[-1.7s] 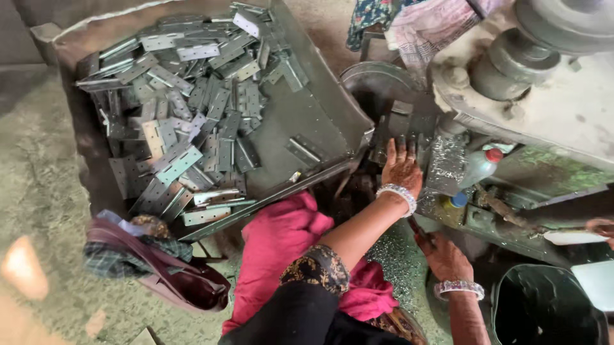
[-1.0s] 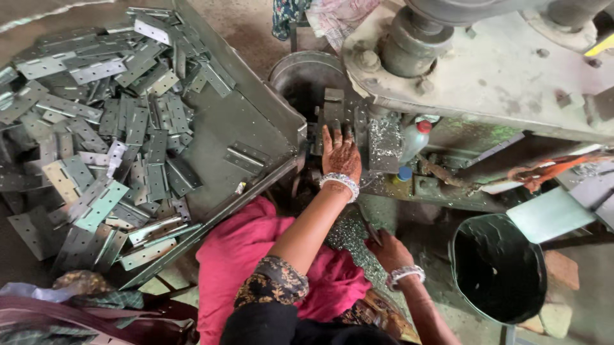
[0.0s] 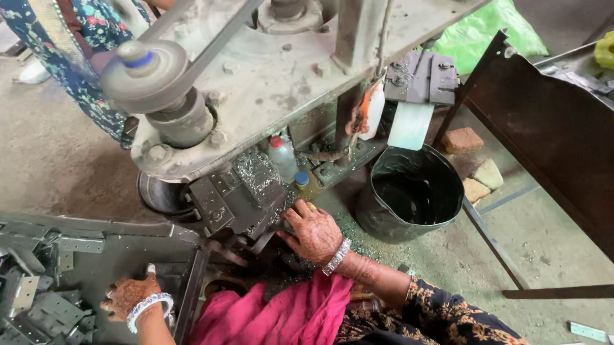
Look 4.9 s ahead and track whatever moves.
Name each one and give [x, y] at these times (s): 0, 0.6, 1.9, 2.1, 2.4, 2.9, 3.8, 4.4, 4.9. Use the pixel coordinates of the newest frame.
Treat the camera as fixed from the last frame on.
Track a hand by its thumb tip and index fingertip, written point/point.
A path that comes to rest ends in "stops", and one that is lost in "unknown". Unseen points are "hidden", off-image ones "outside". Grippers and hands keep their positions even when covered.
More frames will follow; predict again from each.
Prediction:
bent metal lever handle: [286, 226] [283, 227] [292, 235] [311, 246] [294, 241] [299, 240] [288, 229] stops
steel hinge: [129, 295] [156, 285] [232, 193] [232, 192] [232, 195] [227, 192] [234, 203] [230, 189] [237, 203]
left hand: [154, 264]/[119, 281] [154, 268]/[129, 274] [260, 207]/[238, 206] [256, 206]/[238, 205] [253, 212]/[240, 206] [239, 209]/[229, 200] [256, 223]/[236, 213] [252, 208]/[237, 203] [254, 220]/[240, 211]
right hand: [282, 236]/[286, 215] [278, 237]/[283, 217] [297, 249]/[303, 228] [310, 256]/[321, 251] [303, 253]/[319, 242] [307, 254]/[318, 243] [291, 236]/[291, 219] [291, 243]/[295, 220] [295, 248]/[300, 222]

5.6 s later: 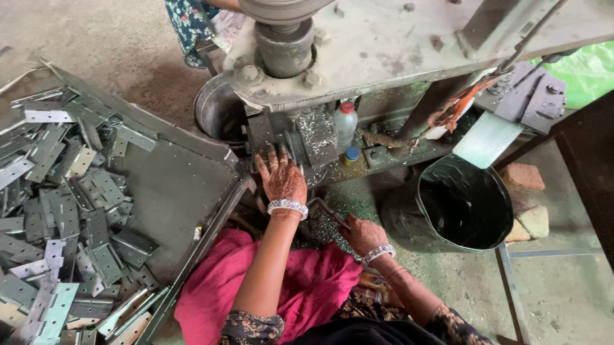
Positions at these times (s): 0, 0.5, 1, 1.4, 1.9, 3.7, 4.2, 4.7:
bent metal lever handle: [342, 222] [337, 223] [334, 217] [340, 222] [342, 212] [325, 194] [324, 177] [310, 176]
steel hinge: [289, 146] [286, 148] [284, 140] [287, 138] [283, 130] hidden hidden hidden
steel hinge: hidden hidden hidden hidden hidden [185, 200] [273, 216] [279, 202]
left hand: [300, 166]/[286, 159] [295, 171]/[285, 162] [291, 164]/[282, 153] [293, 162]/[288, 154] [289, 153]/[283, 139] [201, 196]/[197, 192] [274, 217]/[273, 215] [265, 202]/[259, 210]
right hand: [337, 227]/[349, 225] [334, 230]/[345, 229] [331, 225]/[346, 224] [336, 227]/[348, 224] [338, 223]/[352, 219] [299, 214]/[306, 194] [290, 234]/[287, 208] [311, 186]/[313, 163]

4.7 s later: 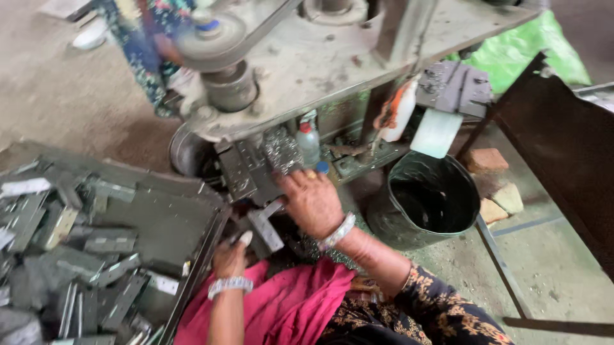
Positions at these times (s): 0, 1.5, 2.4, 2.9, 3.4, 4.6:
bent metal lever handle: [286, 198] [334, 228] [333, 236] [301, 210] [305, 210] [314, 210]
steel hinge: [264, 230] [253, 156] [256, 154] [260, 178] [259, 179] [255, 159]
left hand: [250, 232]/[246, 242] [275, 184]/[265, 174] [265, 172]/[259, 162] [271, 207]/[265, 197] [273, 195]/[265, 189] [281, 182]/[262, 173]
right hand: [286, 207]/[284, 185] [332, 233]/[341, 226] [331, 240]/[340, 234] [316, 217]/[319, 212] [315, 213]/[319, 212] [320, 212]/[324, 212]

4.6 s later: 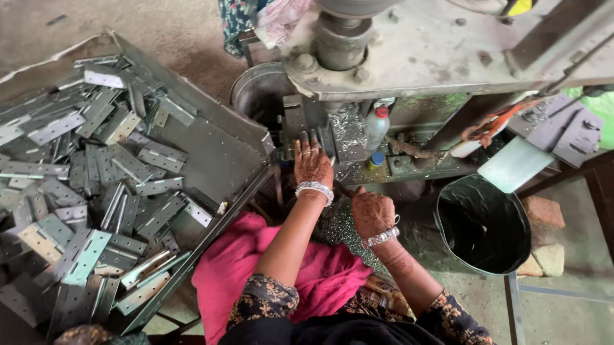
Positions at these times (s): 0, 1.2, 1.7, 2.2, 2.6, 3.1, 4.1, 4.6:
bent metal lever handle: [353, 195] [358, 219] [361, 214] [363, 198] [362, 202] [353, 205] [352, 209] [356, 223]
steel hinge: [197, 208] [197, 208] [197, 208] [208, 178] [234, 174] stops
steel hinge: [161, 216] [161, 216] [161, 216] [161, 216] [168, 202] [213, 193] [315, 143] [319, 133]
left hand: [334, 156]/[318, 140] [324, 150]/[318, 135] [315, 149]/[310, 136] [226, 182]/[220, 178] [185, 204]/[176, 197] [200, 195]/[202, 186] [331, 170]/[313, 155] [327, 158]/[317, 145]
right hand: [362, 199]/[365, 202] [361, 224]/[369, 222] [365, 225]/[373, 217] [367, 208]/[380, 203] [366, 212]/[378, 206] [361, 212]/[367, 205] [353, 220]/[364, 211] [353, 226]/[365, 222]

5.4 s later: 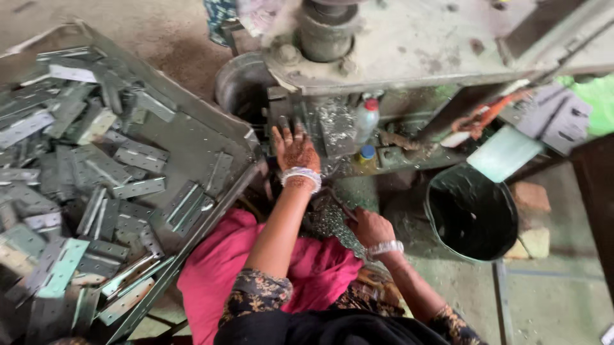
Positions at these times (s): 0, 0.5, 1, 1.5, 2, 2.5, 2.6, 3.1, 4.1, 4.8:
bent metal lever handle: [349, 214] [338, 205] [335, 193] [335, 187] [344, 188] [349, 214] [349, 212] [348, 205] [351, 214] [349, 200]
steel hinge: [302, 117] [300, 121] [305, 122] [305, 120] [309, 128] [305, 121] [304, 120] [305, 125] [303, 114] [302, 108]
left hand: [309, 146]/[304, 130] [302, 144]/[298, 132] [309, 149]/[297, 131] [313, 139]/[308, 139] [326, 158]/[305, 146] [319, 150]/[302, 136] [317, 151]/[303, 140] [318, 155]/[306, 145] [308, 142]/[304, 128] [310, 140]/[306, 131]
right hand: [346, 217]/[360, 214] [339, 218]/[352, 216] [337, 206]/[348, 197] [334, 197]/[347, 190] [335, 201]/[351, 194] [344, 217]/[358, 212] stops

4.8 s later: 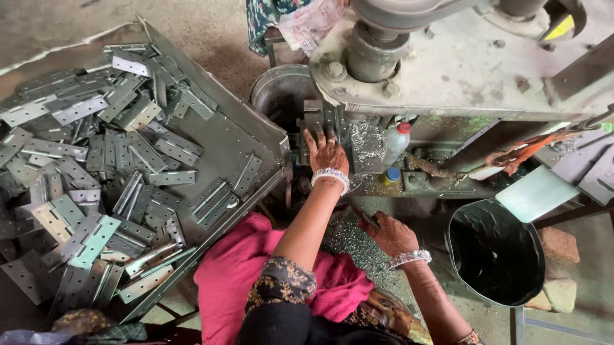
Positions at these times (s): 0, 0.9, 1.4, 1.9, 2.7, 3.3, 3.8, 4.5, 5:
bent metal lever handle: [367, 219] [369, 209] [365, 206] [366, 216] [368, 236] [369, 225] [367, 218] [377, 187] [375, 207]
steel hinge: [212, 201] [216, 183] [189, 194] [336, 140] [337, 139] [333, 129] [333, 126] [333, 137] [333, 139]
left hand: [338, 155]/[334, 146] [221, 192]/[219, 183] [205, 182]/[197, 170] [350, 179]/[345, 162] [344, 169]/[336, 158] [338, 157]/[333, 143] [336, 149]/[333, 134] [335, 171]/[338, 160] [335, 178]/[336, 162]
right hand: [364, 232]/[376, 230] [370, 215]/[385, 213] [367, 213]/[381, 209] [364, 228]/[378, 216] [362, 236]/[375, 238] [365, 235]/[377, 234] [369, 230]/[378, 227] [372, 188]/[383, 180] [373, 192]/[382, 189]

